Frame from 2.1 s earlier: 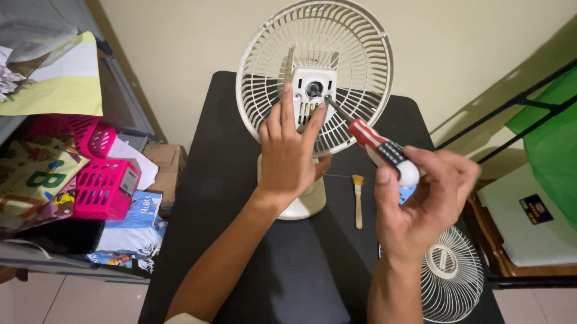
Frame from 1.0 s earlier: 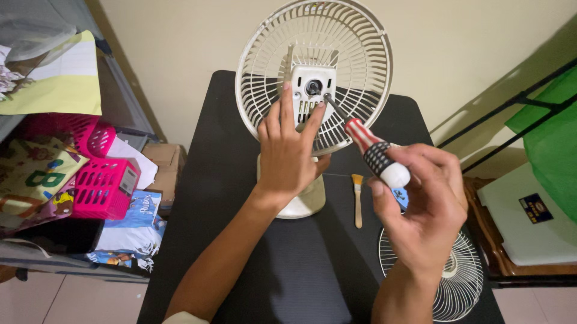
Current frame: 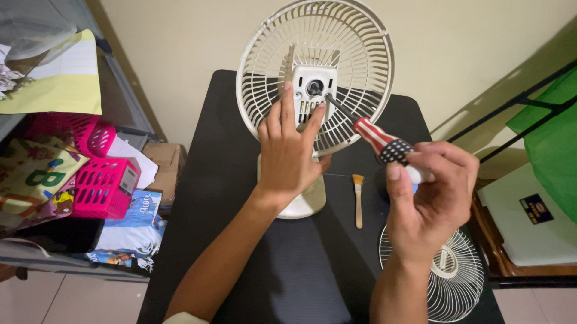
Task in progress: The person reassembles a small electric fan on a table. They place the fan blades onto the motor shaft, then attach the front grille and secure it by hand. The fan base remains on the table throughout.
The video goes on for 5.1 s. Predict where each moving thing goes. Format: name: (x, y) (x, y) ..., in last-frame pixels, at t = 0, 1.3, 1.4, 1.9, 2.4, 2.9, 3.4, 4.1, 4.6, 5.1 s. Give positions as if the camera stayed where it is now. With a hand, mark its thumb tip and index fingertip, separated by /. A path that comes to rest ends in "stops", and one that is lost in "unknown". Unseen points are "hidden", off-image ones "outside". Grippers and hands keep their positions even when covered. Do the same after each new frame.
American flag pattern screwdriver: (379, 141) (375, 139) (376, 137) (374, 143) (376, 145) (378, 146) (413, 147) (388, 187) (377, 235) (360, 247)
left hand: (330, 156)/(324, 105) (329, 156)/(324, 104) (330, 156)/(324, 104) (328, 154)/(324, 105) (328, 154)/(325, 105) (331, 155)/(326, 106) (331, 155)/(326, 105) (336, 160)/(333, 117) (355, 242)/(357, 210) (354, 262)/(359, 233)
right hand: (390, 161)/(414, 154) (390, 180)/(414, 159) (387, 167)/(418, 152) (382, 164)/(413, 162) (381, 171)/(408, 154) (392, 160)/(415, 153) (454, 171)/(463, 161) (404, 219)/(422, 207) (386, 265)/(399, 259) (360, 269)/(373, 262)

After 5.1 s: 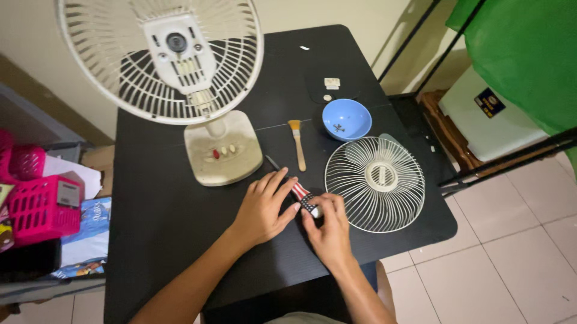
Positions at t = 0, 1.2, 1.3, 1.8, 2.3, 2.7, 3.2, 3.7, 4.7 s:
American flag pattern screwdriver: (298, 191) (294, 191) (294, 191) (294, 191) (294, 191) (294, 191) (291, 186) (316, 180) (312, 177)
small metal screw: hidden hidden hidden hidden (308, 142) (291, 144) (259, 139) (245, 131) (232, 136)
left hand: (296, 207)/(293, 178) (316, 160)/(317, 135) (313, 161)/(315, 138) (306, 154)/(313, 137) (303, 147)/(303, 134) (285, 150)/(286, 139) (257, 145)/(257, 137) (238, 136)/(240, 125) (226, 141)/(229, 129)
right hand: (303, 211)/(313, 201) (337, 130)/(332, 124) (334, 128)/(331, 120) (332, 122)/(331, 117) (312, 143)/(313, 137) (296, 147)/(298, 140) (286, 210)/(290, 179) (323, 196)/(324, 177) (319, 196)/(321, 172)

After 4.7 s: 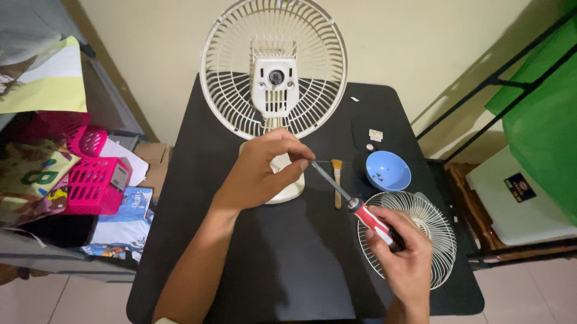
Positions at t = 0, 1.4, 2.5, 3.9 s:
American flag pattern screwdriver: (362, 212) (298, 173) (288, 152) (286, 148)
small metal screw: (311, 161) (276, 102) (263, 85) (262, 83)
left hand: (305, 163)/(310, 155) (264, 120)/(260, 104) (250, 110)/(247, 99) (248, 107)/(247, 97)
right hand: (366, 231)/(372, 209) (300, 196)/(306, 174) (287, 171)/(294, 152) (288, 166)/(295, 148)

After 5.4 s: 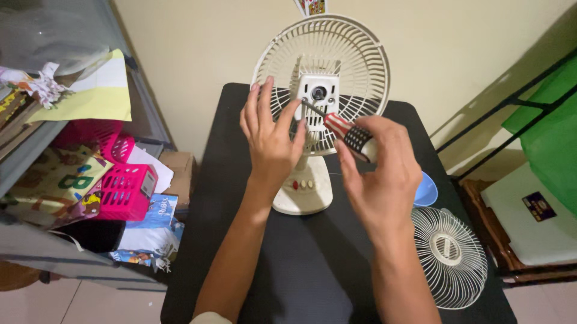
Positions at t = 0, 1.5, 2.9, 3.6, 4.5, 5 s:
American flag pattern screwdriver: (341, 129) (355, 133) (348, 134) stops
right hand: (340, 142)/(363, 122) (372, 153)/(392, 135) (360, 156)/(380, 145) (359, 162)/(381, 141) (368, 150)/(394, 137) (363, 154)/(387, 138)

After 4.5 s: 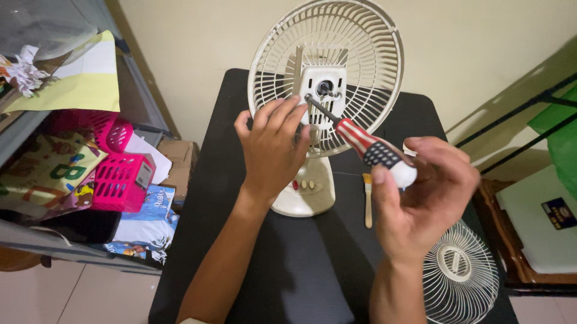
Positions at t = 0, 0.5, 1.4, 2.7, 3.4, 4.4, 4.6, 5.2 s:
American flag pattern screwdriver: (360, 140) (358, 140) (353, 143) (358, 140) (355, 143) (359, 140) (355, 142) (351, 150)
left hand: (308, 127)/(303, 105) (307, 125)/(301, 102) (304, 127)/(302, 102) (305, 127)/(303, 104) (305, 129)/(301, 107) (307, 127)/(303, 107) (307, 128)/(303, 106) (328, 133)/(317, 106)
right hand: (377, 163)/(410, 150) (372, 166)/(401, 149) (368, 184)/(397, 159) (381, 164)/(406, 153) (374, 176)/(393, 156) (370, 182)/(394, 152) (372, 170)/(409, 145) (362, 170)/(381, 154)

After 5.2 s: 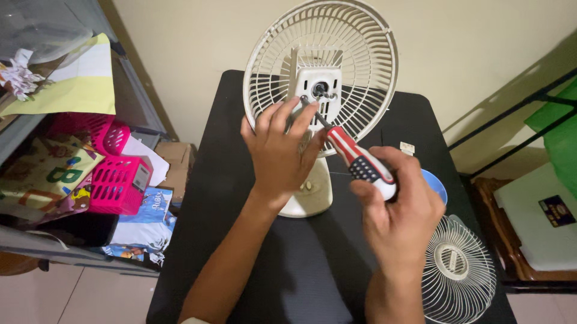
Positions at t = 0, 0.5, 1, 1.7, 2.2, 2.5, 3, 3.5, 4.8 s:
American flag pattern screwdriver: (347, 149) (344, 151) (337, 147) (330, 148) (332, 150) (330, 146) (336, 143) (342, 140) (352, 136)
left hand: (324, 132)/(313, 106) (320, 130)/(314, 106) (311, 132)/(320, 112) (325, 138)/(311, 113) (323, 137)/(323, 119) (321, 135)/(326, 110) (306, 122)/(289, 92) (304, 127)/(288, 96) (308, 128)/(297, 99)
right hand: (358, 169)/(377, 153) (343, 177)/(366, 160) (343, 189)/(362, 161) (334, 191)/(372, 167) (330, 186)/(370, 164) (340, 189)/(360, 165) (344, 178)/(365, 166) (355, 178)/(389, 158) (373, 175)/(394, 148)

